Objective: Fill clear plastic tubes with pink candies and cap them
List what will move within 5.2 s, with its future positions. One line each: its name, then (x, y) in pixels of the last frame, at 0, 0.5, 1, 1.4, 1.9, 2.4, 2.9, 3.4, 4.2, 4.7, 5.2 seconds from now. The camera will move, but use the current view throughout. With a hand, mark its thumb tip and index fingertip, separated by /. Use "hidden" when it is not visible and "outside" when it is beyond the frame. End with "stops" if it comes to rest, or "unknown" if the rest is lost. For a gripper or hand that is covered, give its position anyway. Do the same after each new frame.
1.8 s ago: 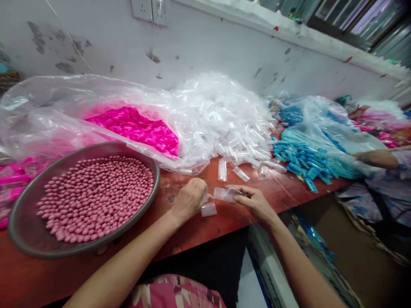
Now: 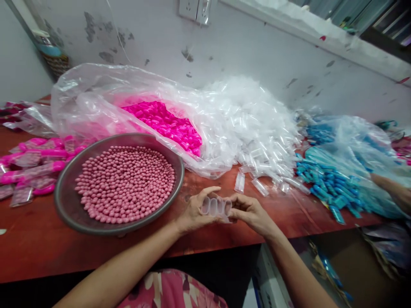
bunch of clear plastic tubes: (216, 207) (216, 232) (137, 191) (141, 167) (106, 177) (104, 162) (115, 166) hidden hidden hidden hidden
left hand: (223, 221)/(218, 188) (209, 234)/(199, 181) (77, 195)/(123, 161) (56, 204)/(41, 179) (58, 203)/(40, 181) (110, 174)/(104, 175) (115, 169)/(118, 165) (122, 172)/(127, 165) (116, 172)/(123, 164) (117, 172)/(125, 165) (118, 175)/(124, 166)
right hand: (229, 213)/(224, 203) (220, 259)/(207, 212) (143, 208)/(127, 177) (146, 164)/(144, 166) (103, 193)/(99, 175) (108, 171)/(110, 155) (120, 165)/(111, 153) (141, 167)/(138, 159) (183, 121)/(180, 119) (188, 113)/(184, 114) (185, 117)/(181, 111)

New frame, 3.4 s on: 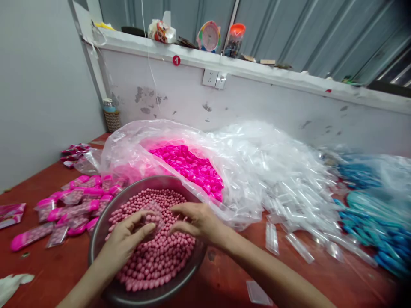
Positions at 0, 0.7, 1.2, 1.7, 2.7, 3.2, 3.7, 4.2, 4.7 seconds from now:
clear tube of pink candies: (153, 217) (149, 217) (150, 220) (150, 222) (152, 222) (150, 224) (146, 217) (145, 222) (152, 235)
pink plastic cap: hidden hidden hidden hidden hidden hidden hidden (149, 212) (157, 226)
left hand: (156, 223)/(159, 213) (151, 223)/(156, 212) (152, 224)/(157, 213) (152, 226)/(156, 215) (153, 227)/(157, 216) (151, 226)/(157, 214) (145, 220)/(153, 209) (149, 226)/(157, 216) (149, 240)/(156, 243)
right hand: (174, 219)/(171, 208) (206, 163)/(203, 161) (214, 159)/(209, 159) (210, 162)/(206, 155) (226, 215)/(220, 212) (201, 168)/(198, 169) (186, 168)/(188, 168) (157, 221)/(153, 214) (164, 233)/(160, 230)

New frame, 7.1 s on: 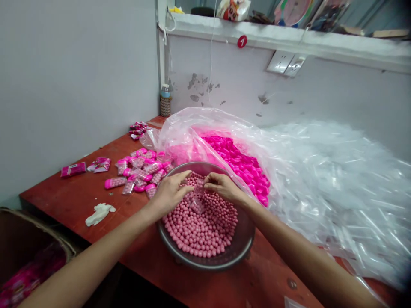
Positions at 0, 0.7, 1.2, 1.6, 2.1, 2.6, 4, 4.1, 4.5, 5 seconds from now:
clear tube of pink candies: (198, 186) (204, 188) (200, 189) (201, 190) (203, 198) (204, 207) (170, 156) hidden hidden hidden
clear tube of pink candies: hidden hidden hidden hidden hidden hidden (196, 207) (196, 207) (189, 193) (206, 191)
pink plastic cap: hidden hidden hidden (245, 151) (206, 187) (209, 201) (175, 148) hidden hidden hidden
left hand: (193, 186)/(194, 171) (207, 192)/(207, 186) (202, 188)/(203, 182) (203, 189)/(205, 182) (207, 199)/(213, 198) (203, 207)/(205, 213) (179, 159)/(180, 151) unknown
right hand: (205, 186)/(204, 187) (247, 157)/(243, 158) (226, 158)/(224, 158) (240, 154)/(239, 155) (212, 197)/(208, 191) (214, 209)/(212, 205) (203, 193)/(203, 178) (200, 194)/(199, 189) (188, 195)/(191, 193) (215, 191)/(210, 190)

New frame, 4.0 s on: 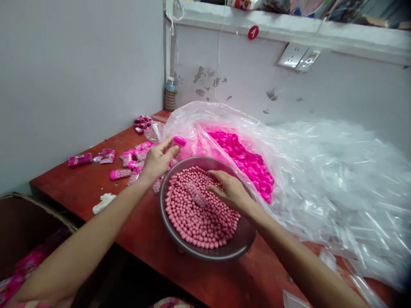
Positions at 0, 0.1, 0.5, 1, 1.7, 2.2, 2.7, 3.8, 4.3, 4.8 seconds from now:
clear tube of pink candies: (200, 200) (200, 200) (192, 187) (211, 185) (210, 190) (209, 191) (208, 190) (207, 190) (209, 189) (205, 197)
pink plastic cap: hidden hidden hidden hidden hidden hidden hidden hidden (246, 172) (212, 194)
clear plastic bag of pink caps: (234, 156) (234, 156) (234, 156) (234, 156) (234, 156) (227, 144) (230, 144) (226, 147) stops
right hand: (206, 187)/(206, 172) (203, 189)/(202, 184) (190, 189)/(194, 187) (219, 186)/(214, 185) (263, 211)/(256, 200) (282, 159)/(277, 159) (276, 189)/(271, 192) (248, 166)/(251, 164) (250, 172)/(247, 165) (218, 199)/(212, 194)

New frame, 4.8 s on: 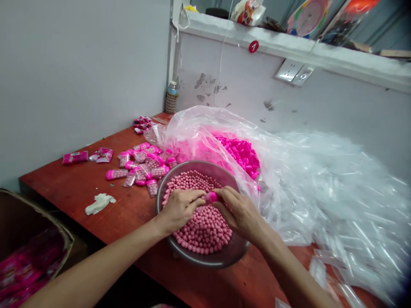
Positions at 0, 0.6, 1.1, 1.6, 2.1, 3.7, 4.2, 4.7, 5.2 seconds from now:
clear tube of pink candies: hidden (190, 213) (190, 213) (190, 213) (191, 204) (212, 191) (217, 194) (214, 207) (217, 202)
pink plastic cap: (211, 198) (210, 192) (212, 206) hidden hidden hidden hidden hidden hidden
pink plastic cap: hidden hidden hidden hidden hidden hidden (226, 181) (217, 201) (222, 198)
left hand: (205, 199)/(212, 199) (203, 193)/(208, 189) (203, 208)/(211, 201) (187, 170)/(193, 165) (179, 179)/(183, 166) (212, 193)/(214, 188) (215, 196)/(220, 192) (214, 207)/(221, 210) (216, 202)/(220, 205)
right hand: (217, 203)/(211, 198) (228, 207)/(225, 191) (215, 200)/(210, 201) (211, 190)/(207, 189) (193, 208)/(194, 202) unknown

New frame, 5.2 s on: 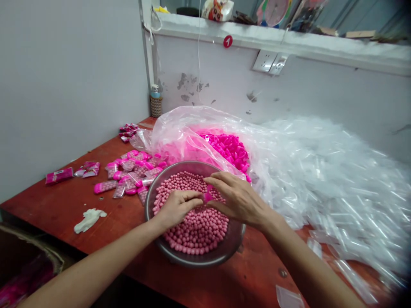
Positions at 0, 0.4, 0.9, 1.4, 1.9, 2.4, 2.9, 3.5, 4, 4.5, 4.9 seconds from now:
stack of clear plastic tubes: (315, 249) (315, 249) (315, 249) (317, 249) (308, 304) (302, 299) (293, 303) (286, 291) (287, 301) outside (212, 201)
clear tube of pink candies: (203, 201) (199, 195) (182, 178) hidden hidden hidden hidden hidden hidden hidden hidden
pink plastic cap: (208, 196) (201, 185) (184, 167) hidden hidden hidden hidden hidden hidden hidden hidden
left hand: (203, 201)/(209, 203) (200, 193)/(203, 190) (185, 174)/(183, 170) (239, 252)/(244, 228) (289, 284)/(298, 271) outside/(295, 296) outside/(301, 296) (284, 301)/(292, 267) outside/(280, 250) (244, 239)/(279, 262) outside/(194, 265)
right hand: (210, 202)/(202, 184) (193, 205)/(203, 177) (199, 219)/(214, 182) (308, 249)/(324, 253) outside/(309, 291) (310, 306)/(303, 284) (306, 293)/(293, 271) outside/(288, 282) outside/(279, 274) outside/(273, 282) (215, 205)/(212, 205)

